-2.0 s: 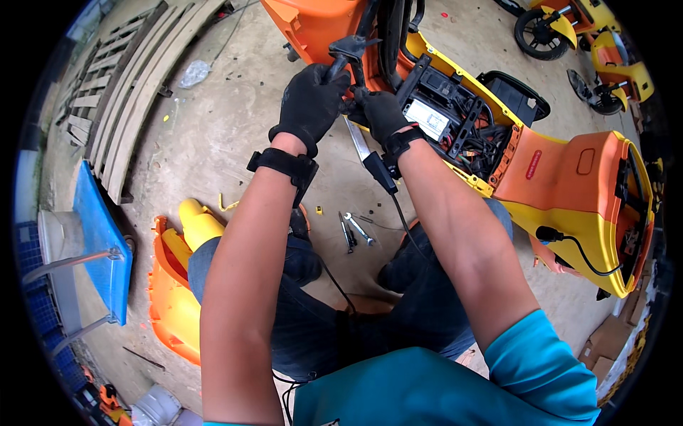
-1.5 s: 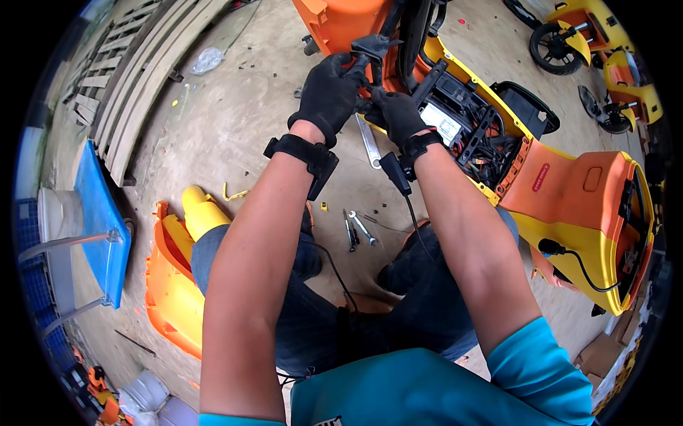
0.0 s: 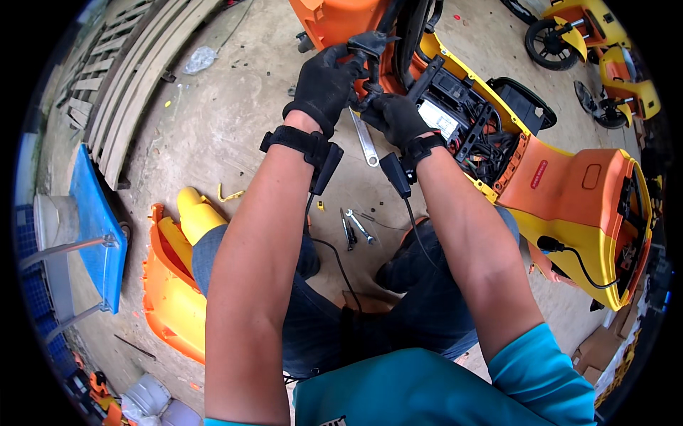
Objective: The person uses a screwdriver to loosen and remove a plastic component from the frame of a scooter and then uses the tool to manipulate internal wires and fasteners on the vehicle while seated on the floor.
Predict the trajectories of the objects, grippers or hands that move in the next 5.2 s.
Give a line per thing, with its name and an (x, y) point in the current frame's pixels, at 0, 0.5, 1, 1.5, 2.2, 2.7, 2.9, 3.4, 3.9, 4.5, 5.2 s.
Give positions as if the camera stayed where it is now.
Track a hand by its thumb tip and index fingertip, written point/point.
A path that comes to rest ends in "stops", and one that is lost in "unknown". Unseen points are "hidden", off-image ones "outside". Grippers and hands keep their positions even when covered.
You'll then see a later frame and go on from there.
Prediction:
black U-shaped metal handle: (350, 75) (355, 74) (358, 72) (359, 71) (361, 71) (358, 71) (360, 71) (360, 71) (366, 73) (372, 81) (371, 82)
left hand: (362, 59)/(356, 53) (366, 58)/(358, 50) (370, 57)/(361, 48) (368, 56)/(363, 45) (369, 57)/(362, 45) (364, 59)/(357, 47) (364, 54)/(359, 42) (364, 55)/(357, 42) (369, 62)/(354, 59) (368, 74)/(365, 73) (369, 75)/(369, 78)
right hand: (377, 109)/(371, 105) (369, 104)/(366, 105) (369, 103)/(373, 105) (371, 104)/(370, 102) (381, 98)/(373, 99) (383, 89)/(368, 92) (382, 88)/(369, 95) (378, 88)/(369, 94) (375, 94)/(367, 92) (382, 88)/(374, 92) (377, 92)/(371, 100)

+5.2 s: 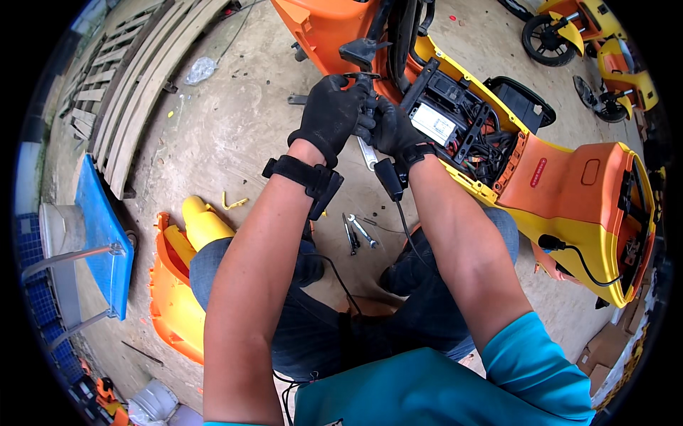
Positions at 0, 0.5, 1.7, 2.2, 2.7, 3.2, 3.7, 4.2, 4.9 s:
black U-shaped metal handle: (363, 89) (354, 83) (344, 76) (343, 118) (379, 143) (359, 99) (324, 90) (321, 89) (316, 89)
left hand: (360, 82)/(361, 85) (354, 78)/(340, 64) (345, 74)/(338, 50) (308, 105)/(308, 99) (352, 125)/(338, 114) (357, 126)/(352, 118) (344, 112)/(343, 114) (342, 109)/(343, 106) (335, 110)/(336, 108)
right hand: (371, 98)/(365, 106) (367, 102)/(356, 99) (376, 94)/(361, 93) (385, 90)/(369, 92) (414, 138)/(413, 120) (374, 116)/(372, 107) (380, 117)/(382, 112) stops

